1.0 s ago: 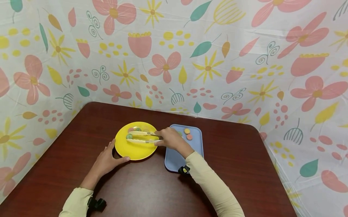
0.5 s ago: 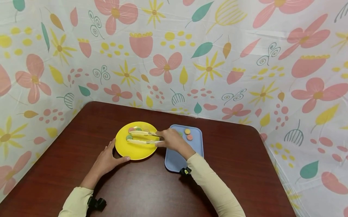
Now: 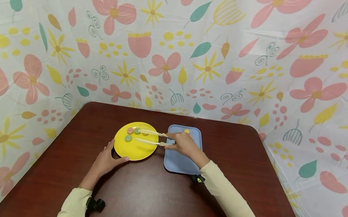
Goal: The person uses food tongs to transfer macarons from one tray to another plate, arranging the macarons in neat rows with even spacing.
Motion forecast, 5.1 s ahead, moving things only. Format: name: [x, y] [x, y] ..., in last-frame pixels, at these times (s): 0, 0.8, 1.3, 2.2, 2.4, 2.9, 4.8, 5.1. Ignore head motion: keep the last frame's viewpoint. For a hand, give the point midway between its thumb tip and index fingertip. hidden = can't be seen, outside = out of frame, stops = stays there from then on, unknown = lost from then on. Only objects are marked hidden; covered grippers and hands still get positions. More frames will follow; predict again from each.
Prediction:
yellow-tipped food tongs: [159, 139] [194, 145] [200, 150] [201, 152] [201, 152] [200, 151] [168, 130] [161, 134]
yellow macaron: hidden [182, 143] [182, 143] [182, 143] [182, 143] [182, 142] [148, 124] [142, 130]
right hand: [171, 142] [204, 149] [209, 154] [211, 155] [211, 155] [211, 154] [181, 134] [174, 139]

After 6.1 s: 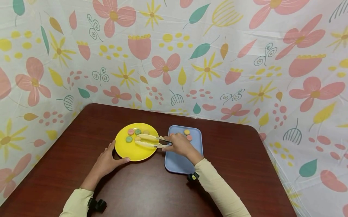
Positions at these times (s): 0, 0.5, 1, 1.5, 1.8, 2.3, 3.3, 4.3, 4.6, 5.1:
yellow-tipped food tongs: [156, 142] [156, 141] [171, 139] [191, 139] [201, 141] [207, 143] [207, 146] [207, 143] [204, 140] [194, 137]
pink macaron: [189, 137] [189, 137] [189, 137] [189, 137] [189, 137] [189, 137] [189, 137] [188, 134] [186, 131] [175, 128]
right hand: [168, 144] [168, 144] [182, 142] [203, 144] [213, 144] [219, 146] [218, 149] [218, 147] [216, 145] [206, 141]

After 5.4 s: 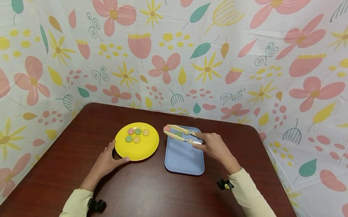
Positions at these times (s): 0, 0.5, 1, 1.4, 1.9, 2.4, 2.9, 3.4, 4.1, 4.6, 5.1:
yellow-tipped food tongs: [187, 136] [173, 137] [166, 140] [164, 141] [165, 141] [179, 136] [193, 133] [202, 136] stops
pink macaron: [167, 129] [154, 131] [147, 135] [145, 138] stops
right hand: [198, 141] [185, 140] [177, 142] [175, 146] [176, 145] [189, 140] [204, 137] [213, 139] stops

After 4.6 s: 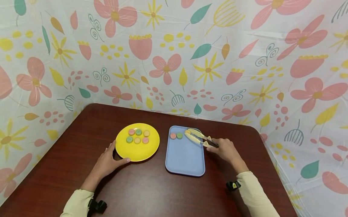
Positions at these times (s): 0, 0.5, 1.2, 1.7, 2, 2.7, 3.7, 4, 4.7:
yellow-tipped food tongs: [204, 140] [204, 139] [192, 135] [177, 130] [169, 130] [150, 141] [148, 147] [148, 146] [172, 135]
yellow macaron: [188, 132] [187, 130] [173, 127] [158, 123] [148, 124] [131, 137] [128, 145] stops
right hand: [214, 144] [214, 143] [204, 139] [190, 135] [182, 134] [163, 144] [160, 152] [161, 148] [185, 138]

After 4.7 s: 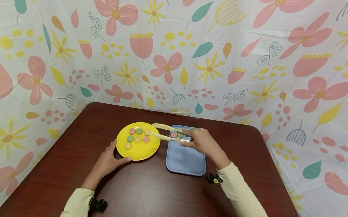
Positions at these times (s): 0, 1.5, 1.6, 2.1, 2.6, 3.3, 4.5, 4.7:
yellow-tipped food tongs: [173, 134] [198, 142] [198, 142] [197, 142] [198, 141] [194, 135] [162, 144] [160, 146]
green macaron: [181, 135] [181, 135] [181, 135] [181, 135] [182, 133] [175, 127] [141, 139] [139, 142]
right hand: [186, 138] [210, 145] [209, 145] [208, 146] [210, 145] [206, 139] [173, 147] [171, 149]

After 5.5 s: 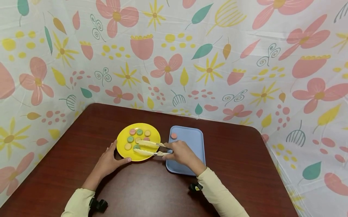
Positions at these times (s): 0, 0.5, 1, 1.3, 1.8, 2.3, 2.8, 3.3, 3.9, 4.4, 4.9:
yellow-tipped food tongs: [157, 149] [170, 141] [187, 141] [191, 142] [191, 143] [191, 143] [192, 143] [190, 139] [180, 141] [169, 147] [165, 150]
pink macaron: [174, 136] [174, 136] [174, 136] [174, 136] [174, 136] [174, 136] [175, 135] [172, 130] [161, 134] [150, 141] [145, 147]
right hand: [168, 153] [182, 145] [197, 144] [202, 145] [202, 146] [201, 146] [202, 146] [202, 143] [191, 145] [181, 150] [176, 154]

